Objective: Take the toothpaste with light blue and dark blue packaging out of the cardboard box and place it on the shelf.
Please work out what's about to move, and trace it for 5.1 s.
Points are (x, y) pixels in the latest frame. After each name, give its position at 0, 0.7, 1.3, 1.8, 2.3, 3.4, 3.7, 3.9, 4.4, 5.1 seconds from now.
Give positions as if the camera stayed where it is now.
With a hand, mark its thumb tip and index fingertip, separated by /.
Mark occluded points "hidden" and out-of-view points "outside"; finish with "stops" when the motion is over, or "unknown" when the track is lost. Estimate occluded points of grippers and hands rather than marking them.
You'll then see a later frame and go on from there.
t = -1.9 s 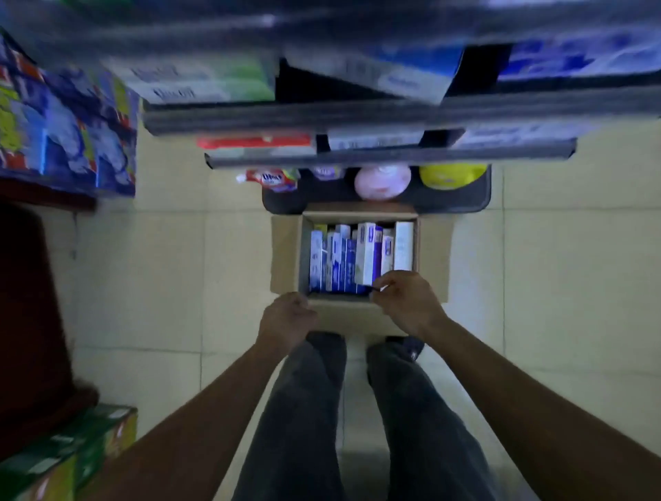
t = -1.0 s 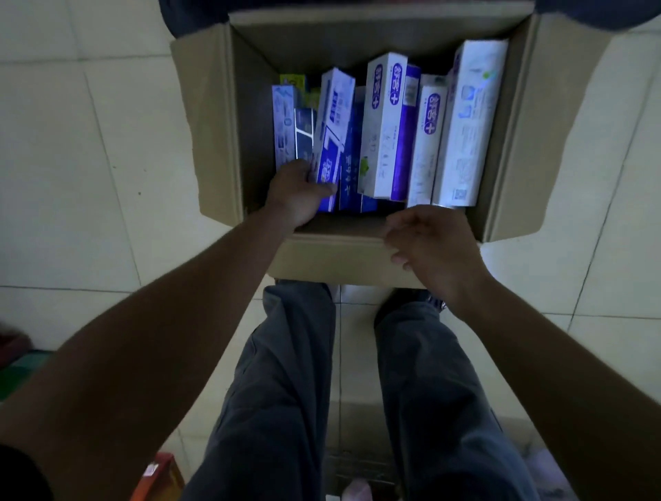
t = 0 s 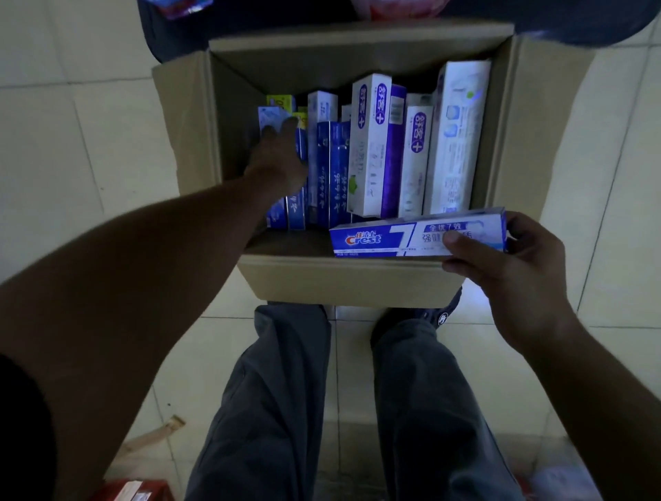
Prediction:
blue and white Crest 7 toothpaste box: (417, 236) (445, 191) hidden hidden hidden hidden hidden hidden hidden hidden
dark blue Yunnan Baiyao toothpaste box: (297, 181) (227, 190) hidden hidden hidden hidden hidden hidden hidden hidden
left hand: (304, 163)/(292, 118) (239, 179)/(207, 128) unknown
right hand: (450, 236)/(462, 223) (561, 172)/(549, 159) unknown

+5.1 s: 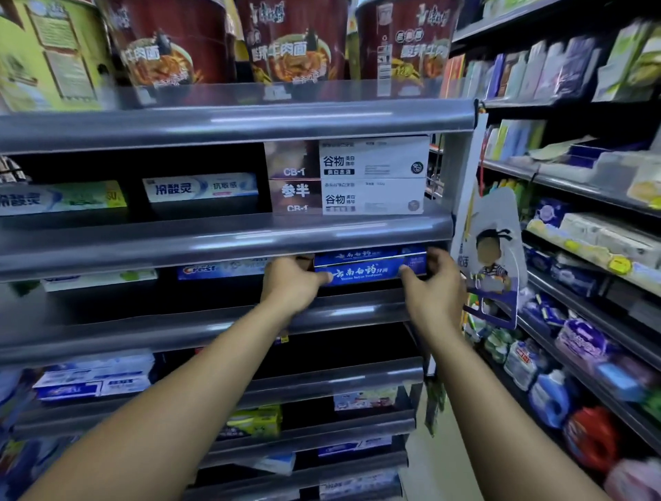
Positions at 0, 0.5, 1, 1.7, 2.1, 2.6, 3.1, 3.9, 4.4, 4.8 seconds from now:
left hand: (332, 272)/(315, 264) (334, 273)/(315, 261) outside outside unknown
right hand: (404, 264)/(423, 250) (401, 283)/(423, 262) outside outside outside outside outside outside outside (82, 493)/(123, 457)

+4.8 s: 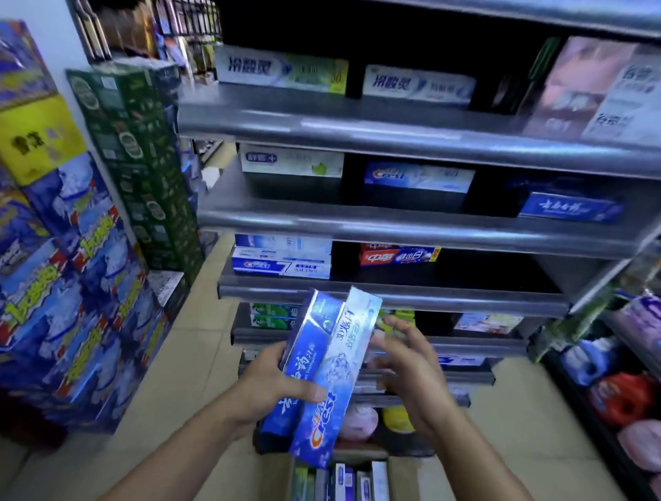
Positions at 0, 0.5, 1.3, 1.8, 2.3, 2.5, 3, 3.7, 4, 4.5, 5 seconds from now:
light blue Crest toothpaste box: (336, 377) (390, 335) (486, 208) (473, 193) (459, 201) (452, 200) stops
dark blue Yunnan Baiyao toothpaste box: (303, 362) (300, 331) (389, 233) (397, 232) (411, 232) (416, 229) (508, 248) (599, 208) (589, 202) (590, 194) (590, 195)
left hand: (323, 406)/(320, 370) (300, 282)/(318, 296) (423, 233)/(397, 229) (432, 236)/(396, 230) (439, 238)/(416, 204) (440, 236)/(417, 201) (507, 270)/(503, 244) (548, 214)/(547, 186) (544, 189)/(545, 187) (542, 196)/(532, 194) (545, 196)/(531, 191)
right hand: (372, 339)/(377, 321) (439, 283)/(428, 284) (531, 209)/(533, 199) (513, 192)/(520, 178) (487, 207)/(487, 185) (504, 204)/(515, 180) (556, 235)/(550, 215) (645, 218)/(646, 210) (632, 210)/(641, 192) (636, 206)/(641, 195) (634, 207)/(630, 208)

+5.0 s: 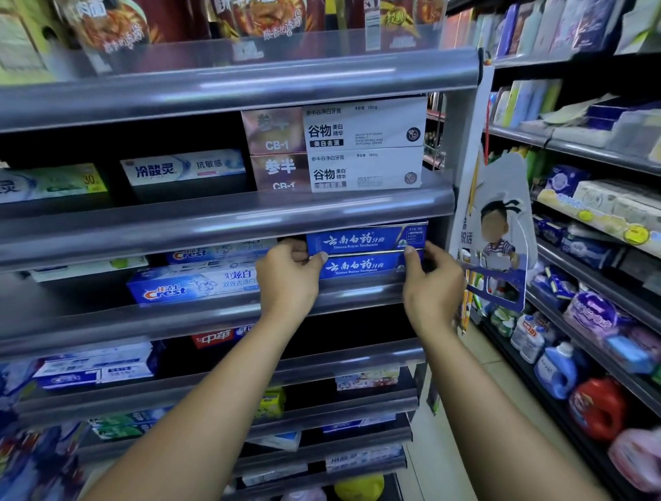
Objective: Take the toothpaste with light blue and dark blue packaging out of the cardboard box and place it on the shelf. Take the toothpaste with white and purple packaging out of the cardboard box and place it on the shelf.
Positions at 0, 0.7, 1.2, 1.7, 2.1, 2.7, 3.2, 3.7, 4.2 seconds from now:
dark blue Yunnan Baiyao toothpaste box: (367, 240) (389, 235) stops
left hand: (324, 250)/(310, 247) (210, 416)/(210, 400) outside outside outside outside outside outside outside
right hand: (413, 243)/(423, 241) (314, 391)/(313, 382) outside outside outside outside outside outside outside

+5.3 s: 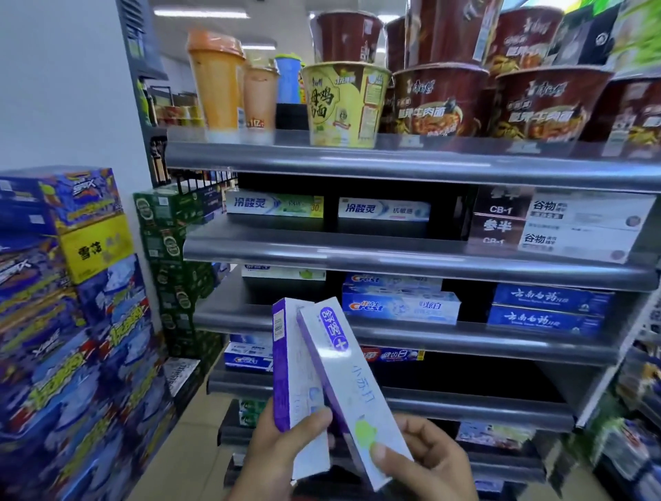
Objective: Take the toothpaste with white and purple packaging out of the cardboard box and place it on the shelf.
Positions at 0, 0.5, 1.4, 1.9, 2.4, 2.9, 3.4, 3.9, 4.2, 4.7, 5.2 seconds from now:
white and purple toothpaste box: (353, 390) (478, 350) (279, 296) (235, 269) (237, 277) (228, 266) stops
white and purple toothpaste box: (296, 384) (310, 422) (258, 364) (244, 334) (242, 331) (253, 334) (284, 327) (226, 361) (231, 336) (275, 305) (274, 295)
left hand: (337, 421)/(319, 387) (291, 402)/(254, 432) (231, 324)/(223, 295) (211, 300)/(216, 273) (215, 300)/(218, 281) (227, 303)/(237, 309) (204, 306)/(228, 322) (233, 353)/(247, 344) (231, 338)/(245, 314) (203, 297)/(196, 282) (219, 301)/(219, 294)
right hand: (357, 492)/(372, 443) (483, 377)/(473, 341) (326, 326)/(346, 302) (298, 288)/(308, 280) (312, 292)/(318, 276) (281, 325)/(290, 310) (310, 312)/(315, 305) (231, 394)/(232, 378) (281, 331)/(293, 315) (300, 335)/(308, 315) (306, 305)/(321, 286)

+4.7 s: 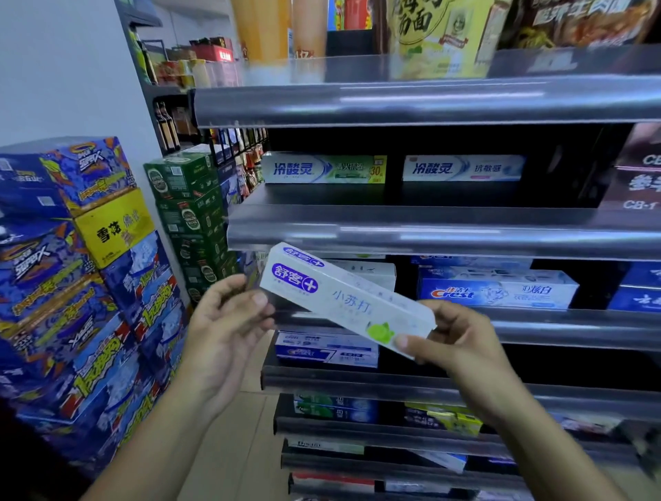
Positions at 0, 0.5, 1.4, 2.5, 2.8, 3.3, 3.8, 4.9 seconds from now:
white and purple toothpaste box: (346, 301) (337, 284) (330, 260) hidden hidden hidden hidden hidden
left hand: (264, 300)/(248, 277) (278, 299)/(276, 289) (280, 270)/(267, 264) outside outside outside outside outside
right hand: (399, 347)/(398, 316) (392, 301)/(405, 275) (379, 267)/(384, 280) outside outside outside outside outside

